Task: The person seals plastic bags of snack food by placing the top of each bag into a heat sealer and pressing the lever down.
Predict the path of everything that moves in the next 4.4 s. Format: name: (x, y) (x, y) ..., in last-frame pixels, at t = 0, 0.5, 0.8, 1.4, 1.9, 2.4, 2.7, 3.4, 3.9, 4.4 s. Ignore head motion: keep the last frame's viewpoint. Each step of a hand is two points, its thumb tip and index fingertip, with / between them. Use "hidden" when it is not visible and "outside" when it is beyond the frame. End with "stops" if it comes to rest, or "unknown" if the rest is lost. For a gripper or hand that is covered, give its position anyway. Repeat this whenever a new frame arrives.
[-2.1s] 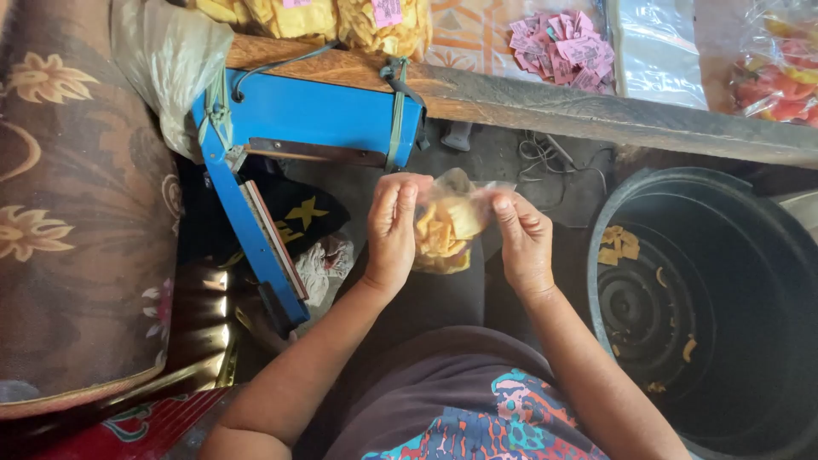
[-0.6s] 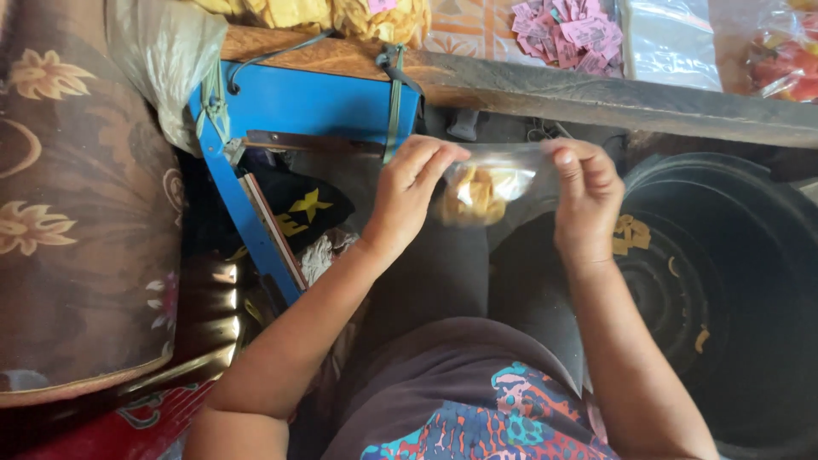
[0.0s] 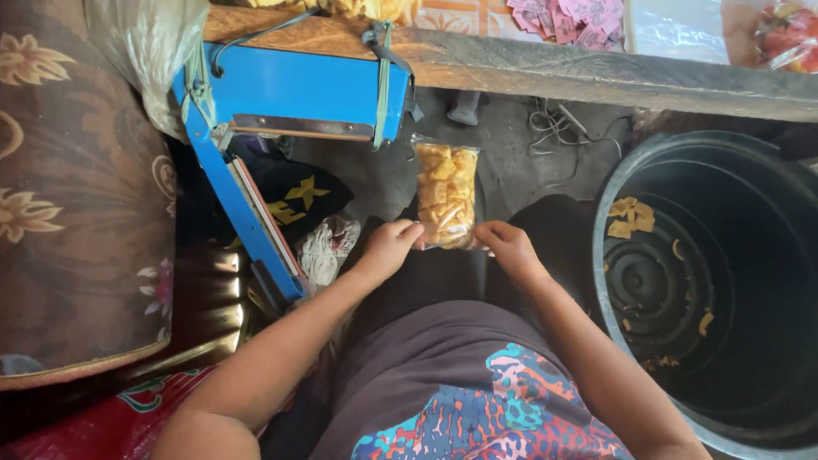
clear bag of yellow chips: (447, 194) (407, 201) (328, 203) (302, 177) (299, 171) stops
left hand: (427, 225)/(422, 238) (368, 184)/(368, 179) (275, 148)/(267, 147) (251, 118)/(231, 123) (247, 117)/(232, 122) (243, 113)/(224, 128) (243, 113)/(227, 125) (253, 112)/(232, 111) (218, 106)/(238, 97) (219, 104)/(235, 98)
right hand: (478, 228)/(476, 231) (456, 177)/(455, 177) (376, 149)/(379, 144) (350, 124)/(366, 121) stops

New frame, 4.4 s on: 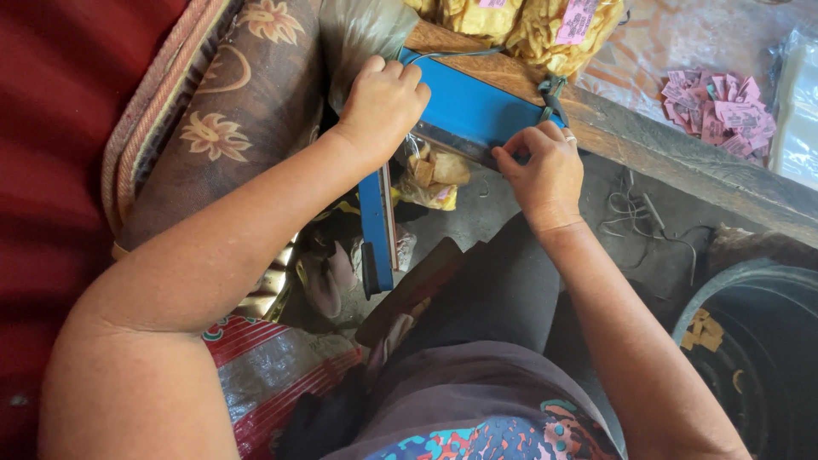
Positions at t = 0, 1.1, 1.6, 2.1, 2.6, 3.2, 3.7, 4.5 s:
clear bag of yellow chips: (433, 172) (436, 174) (435, 183) (438, 183) (439, 182) (429, 195) (427, 191) (439, 184)
blue heat sealer lever: (376, 220) (376, 220) (376, 220) (376, 220) (377, 220) (446, 185) (450, 176) (443, 156)
left hand: (388, 100)/(406, 101) (389, 96)/(406, 104) (395, 139)/(486, 149) (398, 135)/(485, 157) (401, 115)/(488, 158) (397, 114)/(485, 155) (395, 125)/(486, 154) (442, 185)/(436, 155)
right hand: (498, 151)/(512, 160) (498, 153)/(512, 160) (499, 156)/(514, 162) (497, 157)/(512, 162) (375, 279)/(364, 248) (482, 237)/(538, 174) (493, 223)/(559, 148) (490, 212)/(589, 158)

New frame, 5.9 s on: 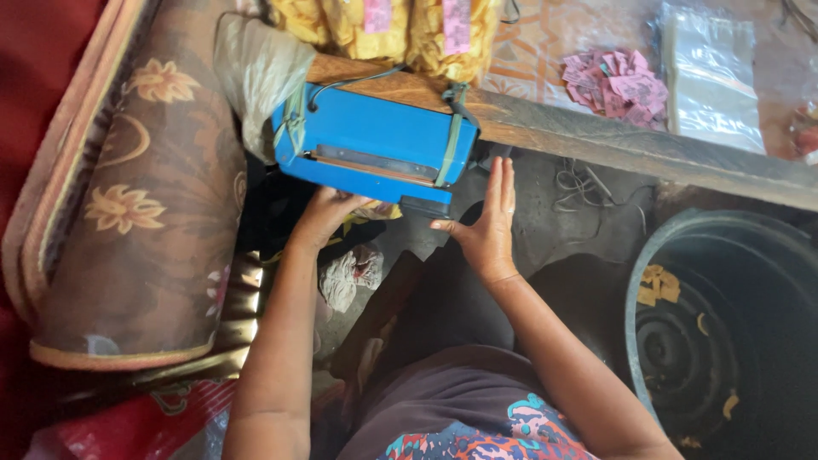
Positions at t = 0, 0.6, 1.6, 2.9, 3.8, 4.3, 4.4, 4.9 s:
clear bag of yellow chips: (377, 208) (358, 206) (365, 207) (340, 199) (348, 191) (345, 195) (347, 196) (356, 198)
blue heat sealer lever: (368, 184) (373, 181) (372, 180) (314, 237) (314, 237) (295, 241) stops
left hand: (381, 201)/(372, 173) (378, 221)/(352, 174) (375, 212)/(358, 178) (370, 208)/(346, 176) (358, 217)/(339, 184) (268, 164)/(294, 169) (273, 163)/(295, 172) (285, 149)/(296, 160)
right hand: (428, 225)/(502, 154) (428, 228)/(501, 157) (429, 227)/(503, 155) (358, 170)/(338, 131) (411, 172)/(390, 147) (422, 178)/(402, 159) (422, 179)/(402, 159) (422, 187)/(408, 159)

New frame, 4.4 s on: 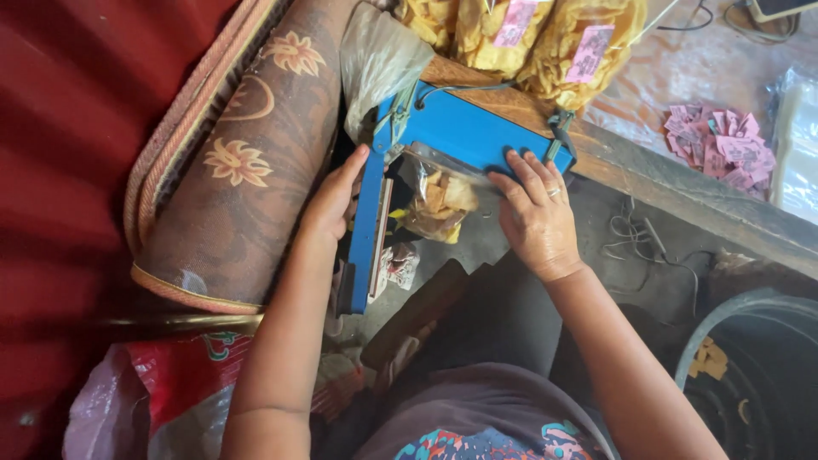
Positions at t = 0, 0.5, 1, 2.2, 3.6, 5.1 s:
clear bag of yellow chips: hidden hidden hidden outside (707, 307) (584, 303)
left hand: (368, 152)/(379, 163) (381, 141)/(381, 152) (385, 141)/(382, 153) outside (724, 271)/(747, 236) (586, 248)/(606, 259)
right hand: (503, 197)/(491, 174) (502, 205)/(498, 176) (509, 204)/(502, 174) (783, 181)/(791, 168) (697, 324)/(749, 246) (650, 294)/(641, 269)

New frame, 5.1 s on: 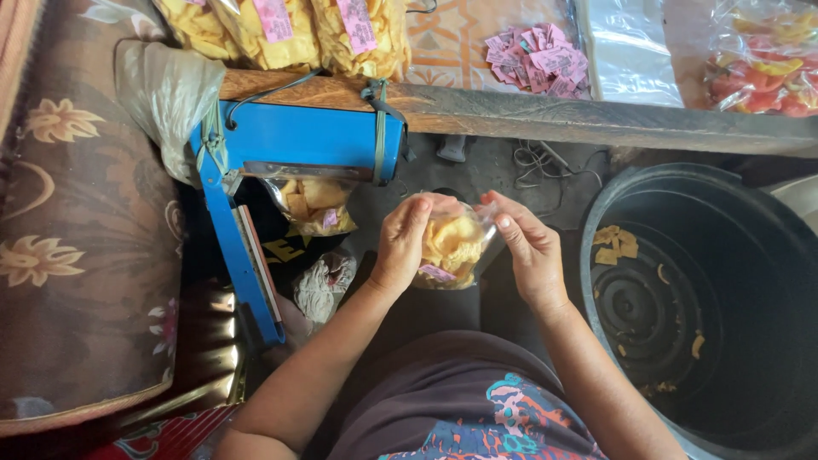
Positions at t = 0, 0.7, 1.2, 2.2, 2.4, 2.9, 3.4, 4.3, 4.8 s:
clear bag of yellow chips: (451, 247) (458, 246) (455, 254) (446, 243) (445, 233) (454, 240) (453, 206) (439, 249) (425, 363)
left hand: (429, 198)/(453, 200) (441, 210)/(468, 213) (451, 227)/(457, 231) (425, 196)/(435, 201) (411, 185)/(423, 195) (423, 192)/(426, 191) (425, 212)/(425, 212) (403, 239)/(401, 238) (415, 385)/(431, 387)
right hand: (501, 216)/(492, 196) (509, 203)/(504, 209) (494, 200)/(488, 203) (491, 207)/(481, 211) (499, 200)/(489, 203) (510, 204)/(505, 211) (493, 231)/(491, 229) (491, 241)/(487, 246) (352, 208)/(336, 163)

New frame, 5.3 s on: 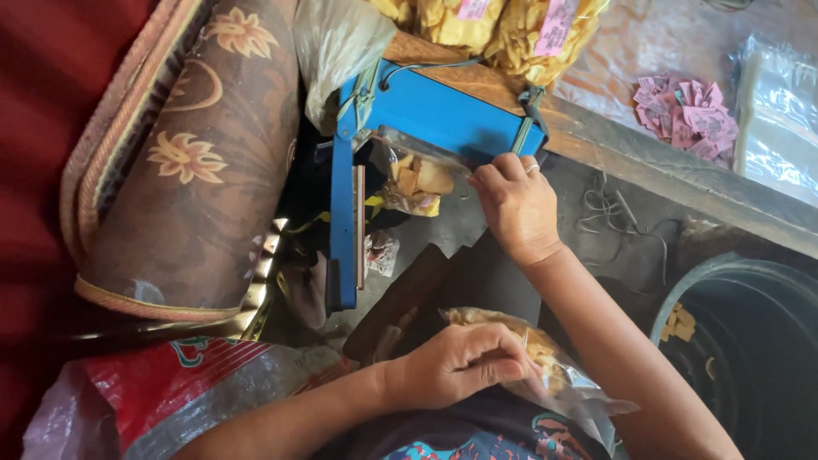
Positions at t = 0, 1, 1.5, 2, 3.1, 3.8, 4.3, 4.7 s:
clear bag of yellow chips: (417, 181) (609, 302) outside outside hidden hidden hidden hidden
clear bag of yellow chips: (530, 358) (575, 376) (454, 272) hidden (572, 286) (425, 198) (410, 198) (414, 190)
left hand: (523, 369)/(534, 379) (528, 368)/(528, 378) (469, 320)/(477, 330) unknown
right hand: (473, 176)/(487, 183) (766, 347)/(749, 343) outside outside (646, 232)/(625, 235) (488, 183)/(496, 183) (480, 165)/(489, 168) (480, 164)/(489, 169)

